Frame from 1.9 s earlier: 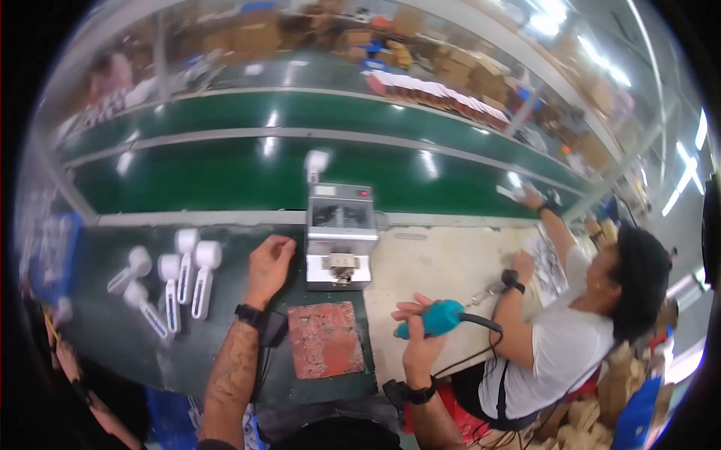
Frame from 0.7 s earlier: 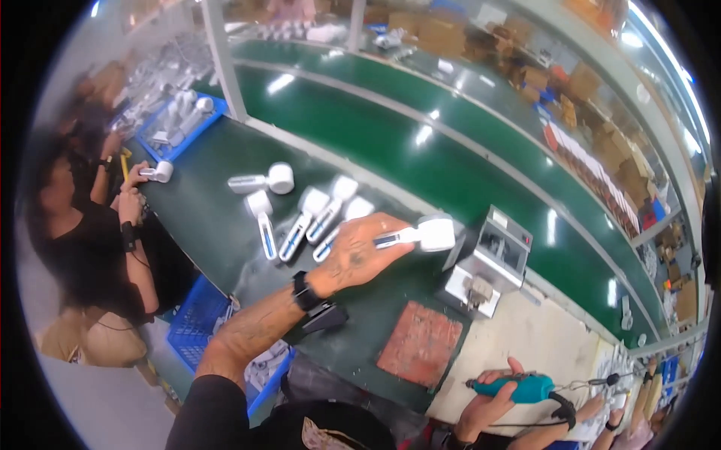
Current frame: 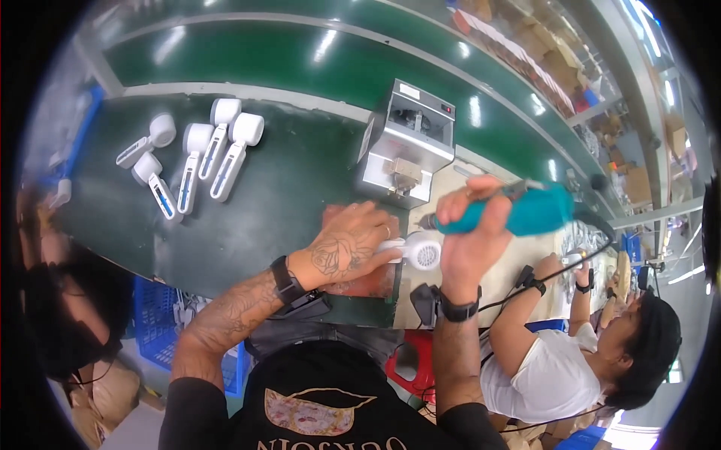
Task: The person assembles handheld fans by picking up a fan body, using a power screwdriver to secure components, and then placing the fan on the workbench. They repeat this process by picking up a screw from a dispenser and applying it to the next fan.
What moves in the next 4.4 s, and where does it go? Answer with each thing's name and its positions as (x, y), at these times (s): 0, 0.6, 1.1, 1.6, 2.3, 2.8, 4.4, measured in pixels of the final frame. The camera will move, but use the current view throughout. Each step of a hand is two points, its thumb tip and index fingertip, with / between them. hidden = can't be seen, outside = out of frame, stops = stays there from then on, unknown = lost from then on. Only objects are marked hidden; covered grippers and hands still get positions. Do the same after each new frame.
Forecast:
teal power screwdriver: (509, 214) (459, 155) (480, 211) (465, 213) (467, 158) (488, 230) (509, 282)
white handheld fan: (400, 249) (383, 251) (393, 243) (393, 242) (391, 242) (392, 243) (355, 244)
left hand: (395, 256)/(393, 235) (388, 262)/(395, 236) (385, 255)/(392, 223) (385, 255)/(390, 223) (381, 251)/(393, 230) (382, 246)/(393, 224) (309, 245)/(306, 213)
right hand: (505, 196)/(471, 183) (436, 140)/(423, 145) (461, 199)/(439, 190) (441, 204)/(426, 208) (444, 141)/(432, 142) (474, 218)/(446, 203) (498, 271)/(488, 261)

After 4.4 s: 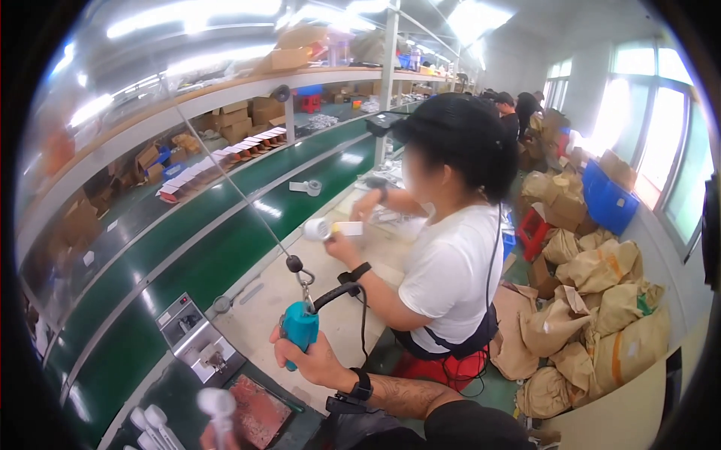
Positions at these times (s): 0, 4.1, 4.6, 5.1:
teal power screwdriver: (299, 330) hidden (261, 354) (292, 332)
white handheld fan: (220, 416) (296, 299) stops

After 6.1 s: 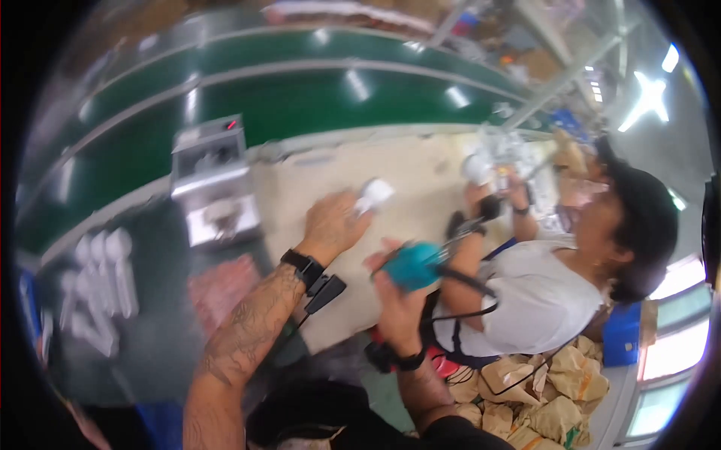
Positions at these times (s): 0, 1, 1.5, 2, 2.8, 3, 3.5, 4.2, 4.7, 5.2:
teal power screwdriver: (410, 267) (302, 282) (284, 265) (272, 262) (273, 212) (253, 173) (240, 184) (270, 226) (260, 219) (242, 177)
white handheld fan: (365, 201) (257, 300) (266, 293) (272, 296) (271, 277) stops
left hand: (369, 218)/(351, 207) (255, 311)/(250, 291) (262, 302)/(245, 293) (265, 309)/(251, 283) (257, 289)/(251, 266) (261, 295)/(254, 266) (261, 299)/(253, 271) (261, 298)/(251, 264) (260, 297)/(250, 265) (253, 293)/(253, 267)
right hand: (376, 273)/(389, 243) (260, 311)/(252, 269) (269, 284)/(258, 246) (257, 280)/(249, 243) (258, 221)/(247, 205) (224, 174)/(225, 175) (214, 194)/(221, 196) (237, 239)/(244, 232) (229, 230)/(239, 225) (213, 186)/(219, 185)

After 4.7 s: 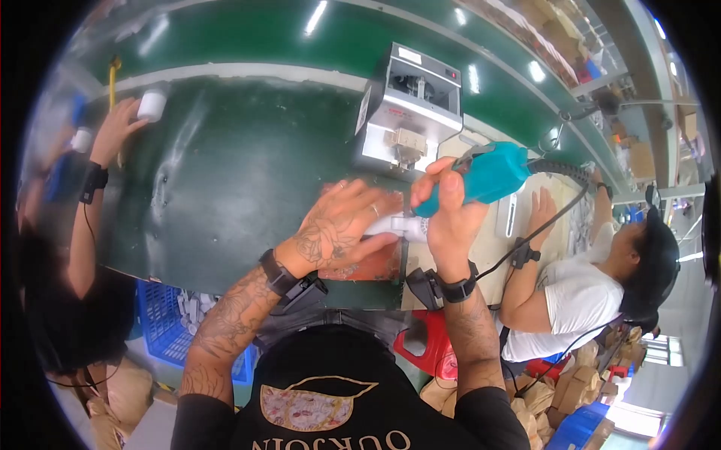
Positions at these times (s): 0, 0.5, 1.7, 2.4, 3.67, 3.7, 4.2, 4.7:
teal power screwdriver: (479, 180) (480, 135) (485, 215) (511, 289) (508, 173) (510, 164) (499, 179) (493, 177)
white handheld fan: (398, 226) (400, 224) (398, 222) (401, 251) (511, 221) stops
left hand: (390, 237)/(398, 204) (388, 231)/(402, 207) (387, 233)/(397, 211) (379, 263)/(390, 236) (335, 108)/(336, 102) (342, 110)/(342, 105) (364, 132)/(359, 122) (367, 139)/(362, 130)
right hand: (455, 173)/(435, 168) (455, 123)/(440, 121) (454, 220)/(437, 208) (523, 305)/(482, 262) (508, 154)/(491, 143) (512, 148)/(492, 138) (493, 161)/(485, 151) (489, 160)/(480, 147)

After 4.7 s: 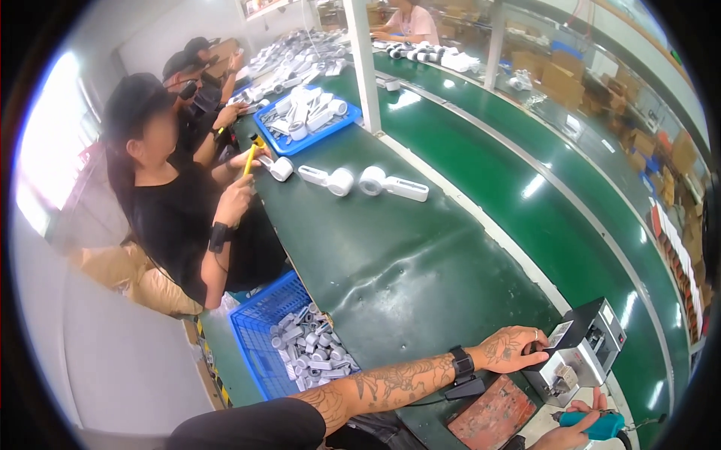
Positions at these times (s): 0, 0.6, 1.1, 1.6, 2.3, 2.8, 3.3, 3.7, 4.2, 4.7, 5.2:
teal power screwdriver: (593, 423) (595, 417) (594, 415) (594, 416) (592, 418) (594, 417) (594, 416) (595, 417) (588, 410) (563, 426) (575, 447)
left hand: (545, 355)/(543, 344) (546, 353)/(543, 343) (546, 352)/(543, 342) (545, 353)/(543, 344) (545, 353)/(543, 344) (545, 352)/(542, 344) (546, 353)/(542, 344) (546, 352)/(541, 345) (531, 340)/(531, 334) (539, 344)/(538, 340) (544, 335)/(543, 333)
right hand: (600, 410)/(600, 398) (601, 403)/(606, 388) (596, 402)/(598, 392) (599, 403)/(598, 393) (598, 403)/(599, 393) (597, 401)/(600, 390) (596, 402)/(594, 393) (598, 402)/(591, 393) (582, 412)/(602, 386) (607, 446)/(609, 431) (620, 438)/(616, 432)

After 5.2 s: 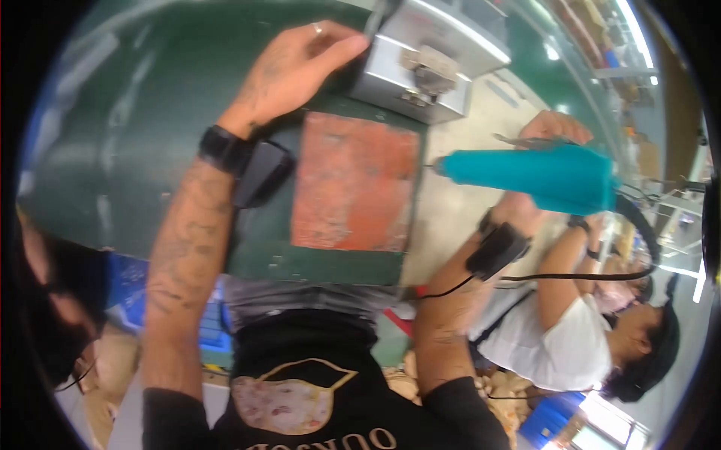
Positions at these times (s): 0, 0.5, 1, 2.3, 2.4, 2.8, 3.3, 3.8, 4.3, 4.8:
teal power screwdriver: (530, 177) (533, 156) (514, 122) (539, 251) (538, 257) (577, 240) (569, 213) (570, 214) (574, 213) (584, 84)
white handheld fan: (541, 179) (541, 179) (541, 179) (477, 188) (437, 190) (422, 191) (414, 195) (413, 196) (412, 192) (410, 189)
left hand: (342, 31)/(349, 38) outside (330, 44)/(339, 57) (461, 199)/(469, 177) (411, 197)/(425, 175) (402, 208)/(412, 178) (406, 210)/(407, 177) (403, 209)/(390, 186) (406, 208)/(414, 175) (396, 204)/(413, 164)
right hand: (594, 155)/(583, 145) (593, 217)/(561, 115) (474, 108)/(487, 87) (526, 248)/(513, 211) (526, 261)/(499, 213) (589, 275)/(520, 173) (580, 243)/(511, 144) (568, 238)/(506, 144) (567, 234)/(500, 140) (573, 63)/(515, 36)

